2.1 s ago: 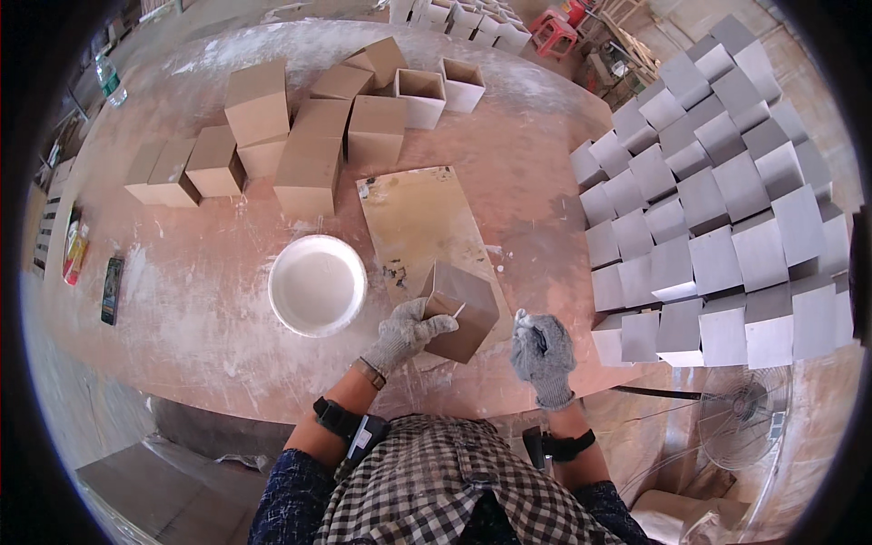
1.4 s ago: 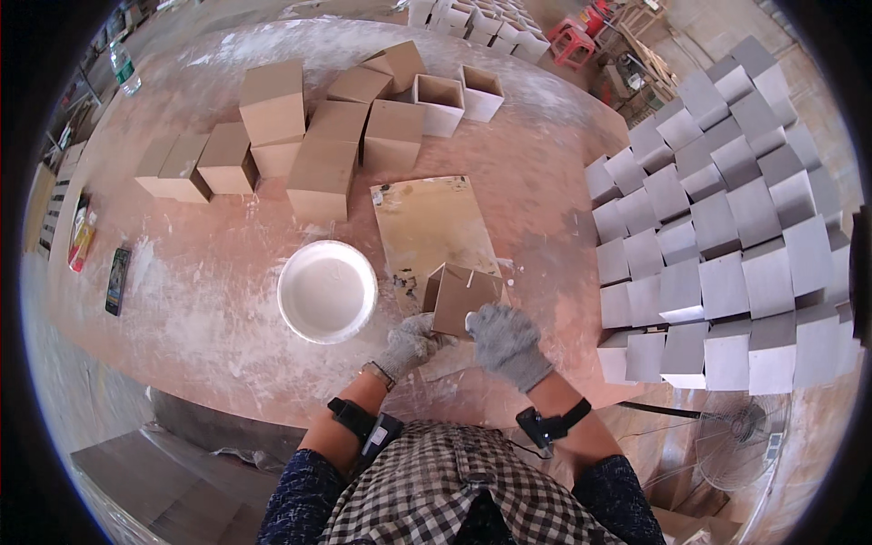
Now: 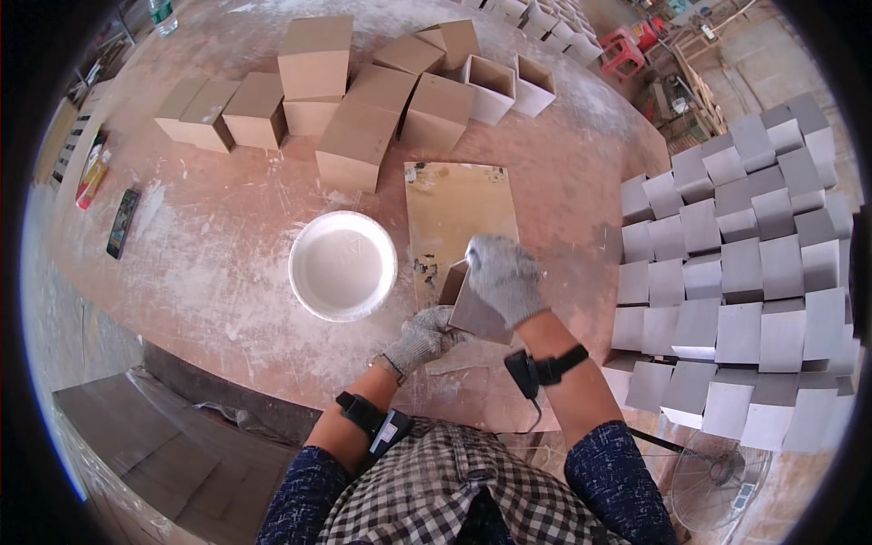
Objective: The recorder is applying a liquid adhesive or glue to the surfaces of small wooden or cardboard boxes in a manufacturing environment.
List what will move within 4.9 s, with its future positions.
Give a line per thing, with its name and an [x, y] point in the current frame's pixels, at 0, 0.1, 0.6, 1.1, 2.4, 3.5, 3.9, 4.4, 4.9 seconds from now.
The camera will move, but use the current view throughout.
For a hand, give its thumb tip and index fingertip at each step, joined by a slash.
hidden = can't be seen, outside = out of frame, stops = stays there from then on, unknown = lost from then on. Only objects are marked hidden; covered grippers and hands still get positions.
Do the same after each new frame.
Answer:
small open-ended brown box: [469, 307] [456, 307] [473, 297] [471, 300] [474, 293] [476, 277] [477, 293] [492, 306] [464, 329]
gray cloth glue applicator: [471, 256] [457, 259] [496, 313] [488, 325] [482, 324] [441, 297] [528, 364] [531, 375] [514, 310]
left hand: [455, 340]/[462, 323] [455, 340]/[458, 326] [460, 341]/[459, 325] [456, 344]/[452, 326] [463, 336]/[462, 324] [458, 334]/[459, 321] [448, 338]/[463, 319] [487, 293]/[488, 288] [442, 375]/[455, 355]
right hand: [463, 282]/[464, 269] [461, 284]/[463, 271] [490, 322]/[495, 318] [496, 317]/[501, 313] [491, 324]/[493, 314] [456, 311]/[454, 296] [525, 365]/[527, 360] [533, 368]/[538, 362] [516, 315]/[521, 304]

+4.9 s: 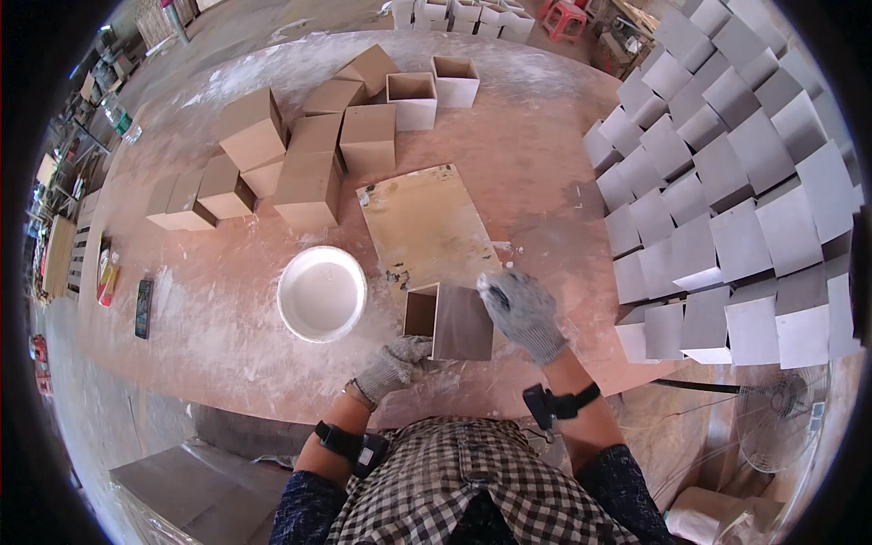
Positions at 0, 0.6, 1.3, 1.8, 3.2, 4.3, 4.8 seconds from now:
gray cloth glue applicator: [486, 290] [466, 282] [429, 340] [446, 381] [483, 348] [469, 282] [474, 274]
right hand: [490, 294]/[492, 283] [470, 297]/[470, 288] [440, 344]/[436, 330] [450, 386]/[449, 378] [484, 354]/[484, 345] [477, 299]/[474, 290] [478, 290]/[477, 280]

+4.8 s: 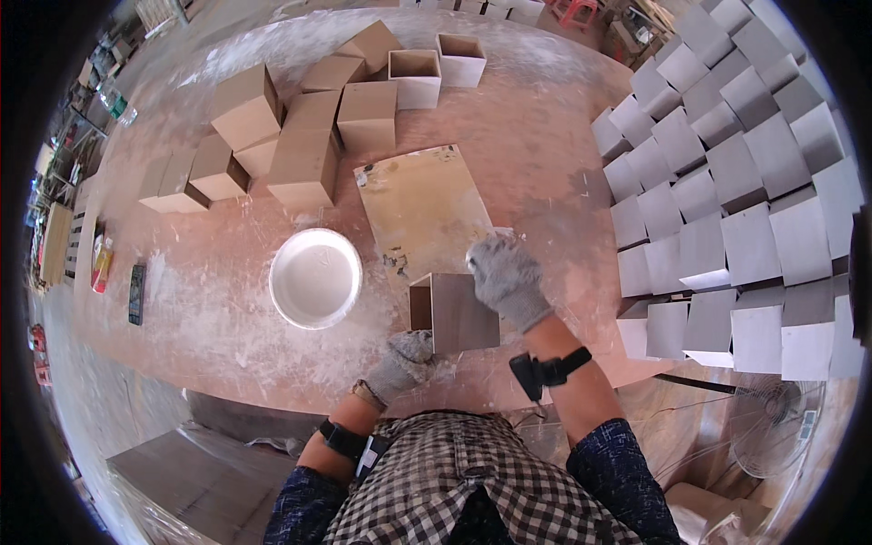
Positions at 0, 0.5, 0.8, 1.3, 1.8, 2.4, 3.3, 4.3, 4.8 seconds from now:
small open-ended brown box: [455, 312] [458, 314] [446, 290] [460, 306] [458, 296] [452, 298] [467, 297] [453, 296] [461, 288]
gray cloth glue applicator: [473, 262] [477, 261] [433, 300] [434, 368] [558, 350] [531, 343] [442, 235] [471, 313] [475, 338]
left hand: [436, 363]/[442, 346] [447, 358]/[447, 349] [444, 359]/[447, 348] [445, 364]/[443, 353] [450, 342]/[454, 326] [404, 286]/[415, 284] [442, 333]/[446, 318] [423, 337]/[430, 317] [432, 332]/[440, 313]
right hand: [476, 278]/[475, 268] [478, 277]/[478, 265] [447, 316]/[440, 302] [450, 364]/[444, 352] [573, 337]/[575, 330] [533, 328]/[537, 322] [443, 250]/[446, 245] [472, 317]/[477, 315] [481, 343]/[482, 336]

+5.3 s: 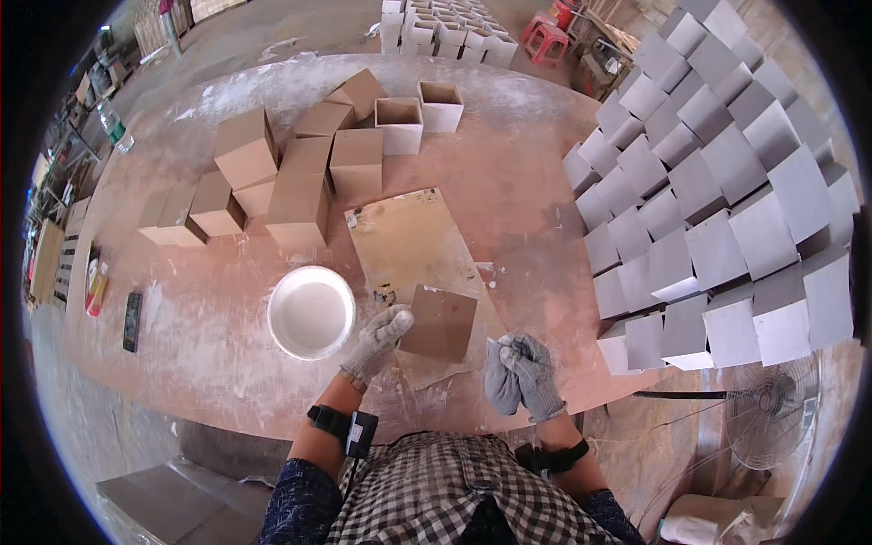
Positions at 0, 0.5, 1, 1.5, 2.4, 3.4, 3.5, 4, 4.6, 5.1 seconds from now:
small open-ended brown box: [439, 323] [450, 320] [436, 322] [439, 324] [457, 327] [450, 329] [454, 326] [453, 324] [456, 327] [467, 323]
gray cloth glue applicator: [497, 369] [465, 363] [452, 323] [458, 322] [488, 283] [480, 307] [463, 354] [452, 355] [447, 284] [448, 274]
left hand: [411, 319]/[416, 311] [443, 367]/[444, 351] [440, 366]/[438, 350] [443, 367]/[442, 350] [449, 369]/[440, 354] [443, 371]/[436, 354] [445, 369]/[438, 352] [446, 369]/[437, 352] [451, 366]/[440, 344] [452, 364]/[454, 347]
right hand: [504, 353]/[503, 342] [468, 357]/[462, 343] [458, 331]/[460, 318] [460, 318]/[467, 313] [484, 296]/[491, 295] [474, 313]/[483, 314] [467, 342]/[476, 341] [449, 352]/[462, 350] [445, 283]/[456, 279] [445, 275]/[453, 273]

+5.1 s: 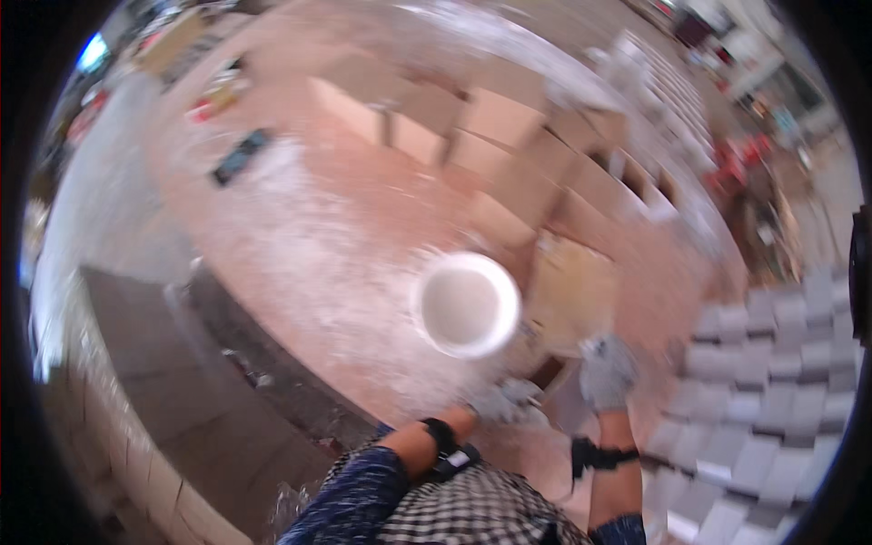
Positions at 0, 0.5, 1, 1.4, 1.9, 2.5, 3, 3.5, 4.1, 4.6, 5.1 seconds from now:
gray cloth glue applicator: [589, 349] [592, 351] [599, 371] [597, 383] [583, 401] [551, 435] [537, 410] [540, 407] [556, 403] [570, 363] [570, 370]
left hand: [526, 415]/[535, 401] [546, 418]/[542, 395] [547, 420]/[543, 398] [545, 418]/[544, 396] [546, 422]/[546, 399] [526, 420]/[524, 400] [522, 418]/[520, 393] stops
right hand: [587, 349]/[593, 351] [588, 350]/[593, 350] [598, 372]/[602, 373] [592, 386]/[598, 384] [578, 406]/[583, 404] [545, 439]/[552, 438] [531, 414]/[540, 408] [541, 405]/[550, 402] [554, 406]/[555, 404] [561, 370]/[569, 368] [567, 374]/[575, 366]

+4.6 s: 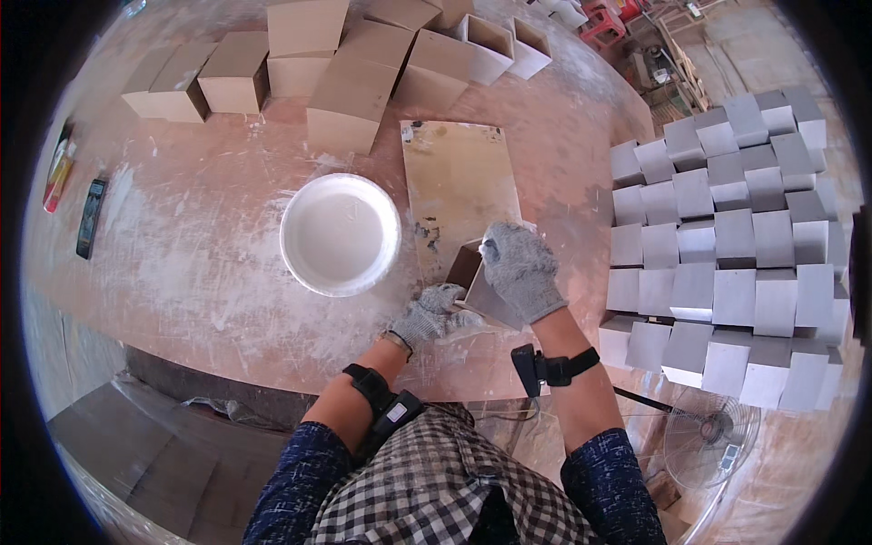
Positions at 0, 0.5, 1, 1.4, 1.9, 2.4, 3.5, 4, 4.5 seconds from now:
small open-ended brown box: [480, 282] [481, 283] [486, 276] [486, 270] [487, 269] [483, 267] [474, 278] [476, 277] [478, 307]
gray cloth glue applicator: [486, 248] [490, 255] [507, 311] [462, 297] [473, 289] [463, 289] [501, 312] [470, 352] [545, 369]
left hand: [467, 318]/[463, 295] [463, 320]/[464, 295] [466, 321]/[459, 294] [458, 321]/[452, 295] [463, 323]/[450, 296] [455, 325]/[450, 303] [449, 318]/[448, 301] [444, 308]/[447, 300] [482, 303]/[481, 282]
right hand: [480, 260]/[488, 254] [488, 261]/[494, 249] [505, 323]/[510, 315] [464, 307]/[470, 295] [483, 300]/[484, 285] [467, 302]/[472, 294] [500, 331]/[502, 312] [470, 364]/[477, 354] [570, 347]/[558, 343]

